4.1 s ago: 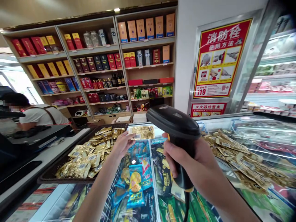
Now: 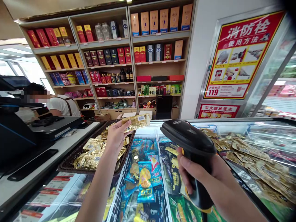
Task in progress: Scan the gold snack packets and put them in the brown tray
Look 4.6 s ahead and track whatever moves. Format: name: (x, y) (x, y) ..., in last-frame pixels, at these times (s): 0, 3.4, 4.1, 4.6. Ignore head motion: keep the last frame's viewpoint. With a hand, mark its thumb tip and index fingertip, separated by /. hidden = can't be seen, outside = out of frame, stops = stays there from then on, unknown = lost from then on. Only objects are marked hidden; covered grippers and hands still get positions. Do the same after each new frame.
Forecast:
black handheld barcode scanner: (192, 151) (215, 129) (189, 149) (187, 151)
right hand: (178, 160)/(178, 165) (202, 134)/(198, 140) (179, 155)/(176, 159) (175, 155)/(174, 160)

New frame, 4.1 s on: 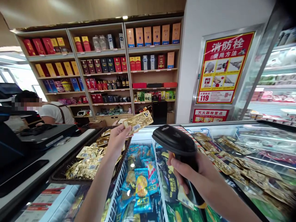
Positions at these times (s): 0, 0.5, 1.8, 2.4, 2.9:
black handheld barcode scanner: (179, 151) (177, 153) (229, 140) outside outside
gold snack packet: hidden hidden (181, 160) (180, 162) (115, 161)
left hand: (135, 125)/(135, 127) (138, 126)/(137, 126) (180, 165)/(180, 158) (178, 164)/(174, 159) (107, 165)/(103, 165)
right hand: (170, 157)/(169, 162) (167, 157)/(167, 163) (210, 138)/(207, 138) outside/(292, 131) unknown

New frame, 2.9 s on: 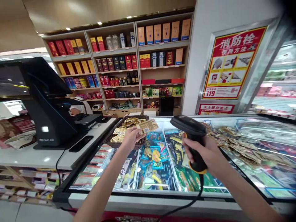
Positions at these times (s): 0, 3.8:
left hand: (143, 128)/(141, 129) (148, 112)/(142, 114)

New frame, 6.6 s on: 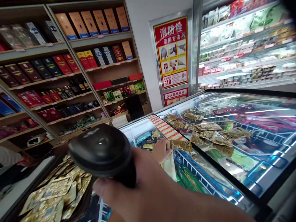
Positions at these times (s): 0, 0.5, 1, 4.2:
black handheld barcode scanner: (107, 157) outside outside (120, 156)

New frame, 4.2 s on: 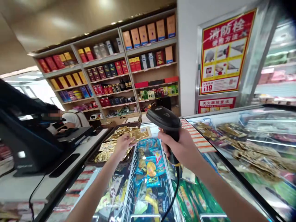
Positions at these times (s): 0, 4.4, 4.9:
black handheld barcode scanner: (167, 126) (182, 112) (163, 152)
left hand: (137, 136)/(134, 136) (161, 147)/(162, 148) (132, 158)/(129, 153)
right hand: (157, 132)/(159, 135) (171, 118)/(173, 123) (152, 160)/(158, 162)

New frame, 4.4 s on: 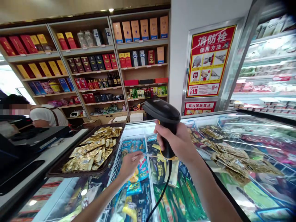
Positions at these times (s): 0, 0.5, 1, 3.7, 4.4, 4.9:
black handheld barcode scanner: (165, 120) (137, 170) (121, 209) (242, 185) (173, 180) (131, 197)
gold snack packet: hidden (115, 161) (96, 156) hidden hidden hidden
gold snack packet: hidden hidden hidden hidden (128, 138) (113, 135)
left hand: (144, 155)/(145, 156) (105, 171)/(105, 163) (84, 167)/(86, 161) unknown
right hand: (152, 126)/(154, 131) (122, 182)/(131, 183) (101, 219)/outside (226, 187)/(228, 193) (158, 186)/(164, 184) (107, 200)/(118, 205)

